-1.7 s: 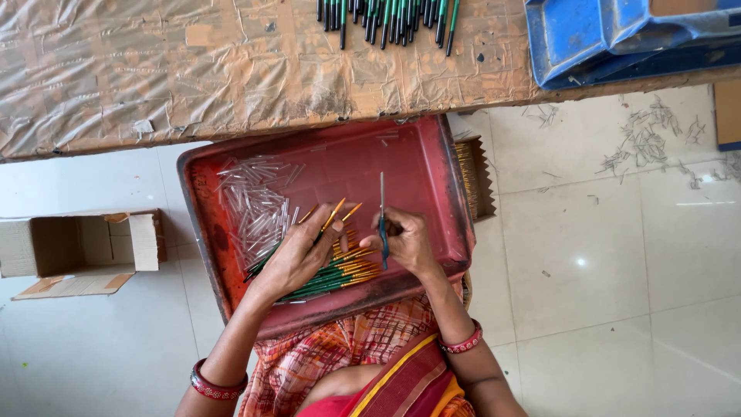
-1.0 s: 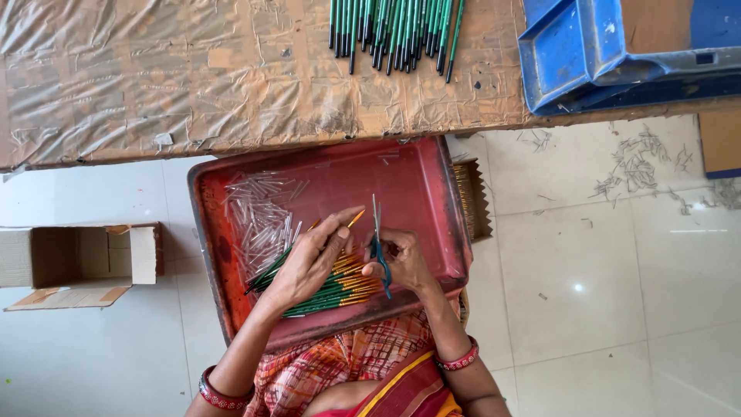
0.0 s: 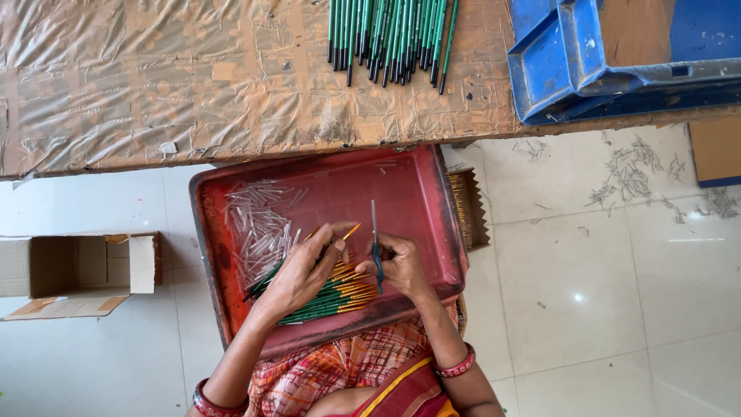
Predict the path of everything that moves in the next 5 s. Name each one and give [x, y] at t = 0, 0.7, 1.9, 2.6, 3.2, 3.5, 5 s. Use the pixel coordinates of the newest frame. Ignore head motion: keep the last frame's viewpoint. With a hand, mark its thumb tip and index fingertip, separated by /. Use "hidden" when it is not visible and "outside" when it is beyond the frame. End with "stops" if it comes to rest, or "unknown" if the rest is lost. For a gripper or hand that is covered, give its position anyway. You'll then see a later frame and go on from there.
blue-handled scissors: [376, 246] [395, 233] [392, 222] [392, 231] [392, 234] [374, 251] [381, 250]
bunch of green paintbrushes: hidden hidden outside outside outside outside [330, 246]
left hand: [340, 245]/[351, 225] [365, 100]/[366, 82] outside outside outside outside [354, 232]/[368, 214]
right hand: [359, 268]/[370, 255] [374, 249]/[381, 237] [374, 236]/[377, 226] [375, 241]/[380, 231] [371, 250]/[378, 238] [357, 272]/[365, 260] [369, 278]/[370, 257]

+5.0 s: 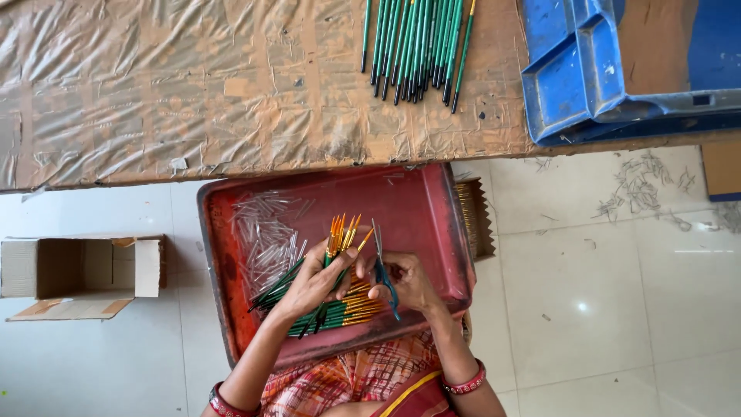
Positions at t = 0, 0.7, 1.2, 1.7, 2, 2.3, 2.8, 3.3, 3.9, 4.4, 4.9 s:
blue-handled scissors: [381, 265] [401, 252] [380, 269] [378, 271] [377, 270] [399, 252] [380, 266] [376, 268] [380, 261] [381, 265] [374, 270]
bunch of green paintbrushes: [329, 262] [323, 289] [318, 268] [323, 269] [323, 269] [321, 285] [323, 267] [326, 266] [322, 268] [315, 270] [326, 262]
left hand: [353, 248]/[369, 229] [343, 283]/[353, 266] [346, 259]/[356, 239] [350, 260]/[364, 233] [349, 261]/[364, 234] [342, 283]/[354, 257] [351, 259]/[358, 238] [354, 255]/[366, 229] [349, 262]/[361, 235] [342, 267]/[338, 248] [352, 252]/[366, 231]
right hand: [369, 295]/[370, 271] [378, 276]/[387, 265] [365, 298]/[372, 277] [365, 301]/[367, 279] [363, 297]/[372, 281] [378, 278]/[384, 266] [364, 293]/[372, 274] [362, 297]/[368, 280] [362, 288]/[374, 274] [365, 290]/[375, 272] [361, 297]/[365, 276]

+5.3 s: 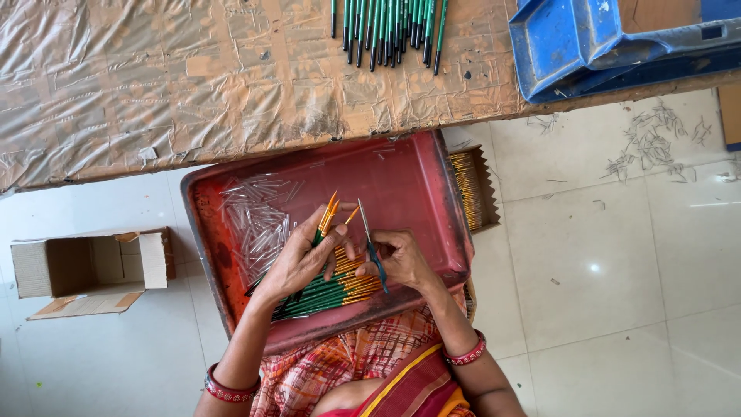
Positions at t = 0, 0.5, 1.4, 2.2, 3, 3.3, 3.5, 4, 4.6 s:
blue-handled scissors: [369, 244] [386, 225] [368, 247] [373, 240] [370, 246] [368, 245] [371, 246] [389, 220] [391, 247]
bunch of green paintbrushes: [317, 239] [313, 264] [313, 241] [313, 251] [318, 240] [318, 240] [318, 241] [299, 259] [335, 241]
left hand: [342, 226]/[355, 205] [337, 256]/[338, 235] [337, 229]/[348, 211] [335, 243]/[341, 233] [340, 229]/[355, 208] [338, 229]/[352, 207] [337, 229]/[351, 206] [326, 255]/[328, 237] [357, 233]/[357, 234]
right hand: [357, 275]/[367, 255] [367, 250]/[377, 239] [356, 276]/[361, 253] [356, 267]/[375, 254] [356, 274]/[365, 255] [355, 274]/[364, 254] [356, 272]/[368, 255] [367, 244]/[378, 231] [371, 268]/[381, 251]

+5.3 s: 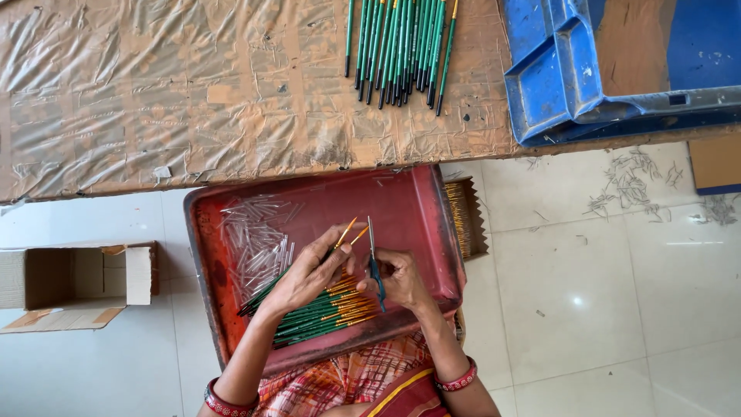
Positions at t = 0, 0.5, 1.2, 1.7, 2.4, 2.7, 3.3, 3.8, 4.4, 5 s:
blue-handled scissors: [374, 263] [385, 254] [371, 265] [368, 267] [387, 247] [392, 245] [393, 241] [392, 243] [394, 231] [387, 239]
bunch of green paintbrushes: [326, 259] [311, 280] [326, 260] [326, 261] [307, 285] hidden hidden hidden hidden hidden
bunch of green paintbrushes: hidden hidden hidden hidden hidden hidden [362, 11] [355, 7] outside outside
left hand: [349, 247]/[363, 226] [334, 267]/[343, 249] [346, 244]/[357, 224] [345, 247]/[353, 227] [331, 270]/[338, 255] [331, 254]/[340, 239] outside outside outside outside
right hand: [357, 288]/[368, 273] [364, 277]/[375, 266] [355, 292]/[360, 271] [352, 294]/[359, 273] [365, 267]/[374, 257] [369, 262]/[379, 251] [369, 255]/[384, 242] [368, 258]/[383, 245] [371, 240]/[384, 234] [362, 255]/[378, 244]

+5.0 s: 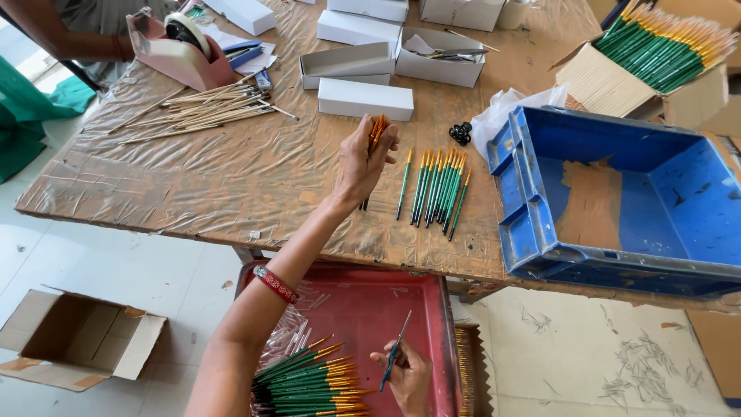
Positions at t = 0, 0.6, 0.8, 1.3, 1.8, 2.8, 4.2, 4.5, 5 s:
blue-handled scissors: [396, 346] [407, 351] [403, 356] [386, 370] [376, 369] [384, 361] [375, 370] [383, 364] [371, 379]
bunch of green paintbrushes: [372, 151] [375, 233] [362, 318] [337, 352] [336, 352] [309, 362] [324, 357] [302, 375] [332, 352]
left hand: [395, 130]/[391, 130] [380, 195]/[397, 202] [388, 296]/[393, 305] [365, 334]/[376, 329] [364, 335]/[376, 326] [336, 358]/[343, 342] [352, 347]/[362, 337] [325, 372]/[337, 350] [361, 340]/[371, 333]
right hand: [373, 355]/[387, 352] [385, 355]/[391, 352] [384, 361]/[389, 356] [365, 382]/[373, 375] [357, 384]/[366, 373] [367, 373]/[372, 369] [354, 386]/[367, 385] [364, 379]/[371, 375] [354, 396]/[361, 388]

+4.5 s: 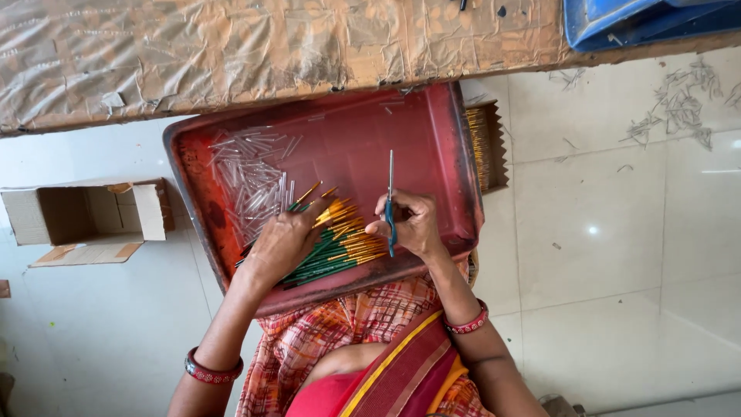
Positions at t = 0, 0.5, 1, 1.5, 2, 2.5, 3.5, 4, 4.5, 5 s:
blue-handled scissors: [390, 202] [379, 218] [375, 221] [376, 213] [382, 212] [373, 223] [381, 212] [380, 214] [373, 223] [372, 222]
bunch of green paintbrushes: [299, 232] [317, 219] [320, 217] [314, 218] [305, 226] [321, 219] [315, 223] [311, 222] [323, 216] [320, 216]
left hand: [322, 225]/[330, 196] [350, 201]/[362, 181] [351, 197]/[363, 177] [344, 200]/[353, 182] [338, 213]/[330, 203] [349, 199]/[361, 184] [339, 209]/[344, 192] [335, 210]/[337, 197] [349, 196]/[361, 182] [346, 195]/[357, 181]
right hand: [369, 228]/[378, 214] [362, 245]/[371, 227] [359, 250]/[367, 229] [357, 239]/[374, 226] [361, 236]/[374, 220] [358, 251]/[370, 231] [361, 238]/[379, 226] [364, 240]/[373, 221] [358, 249]/[366, 229] [356, 250]/[374, 232]

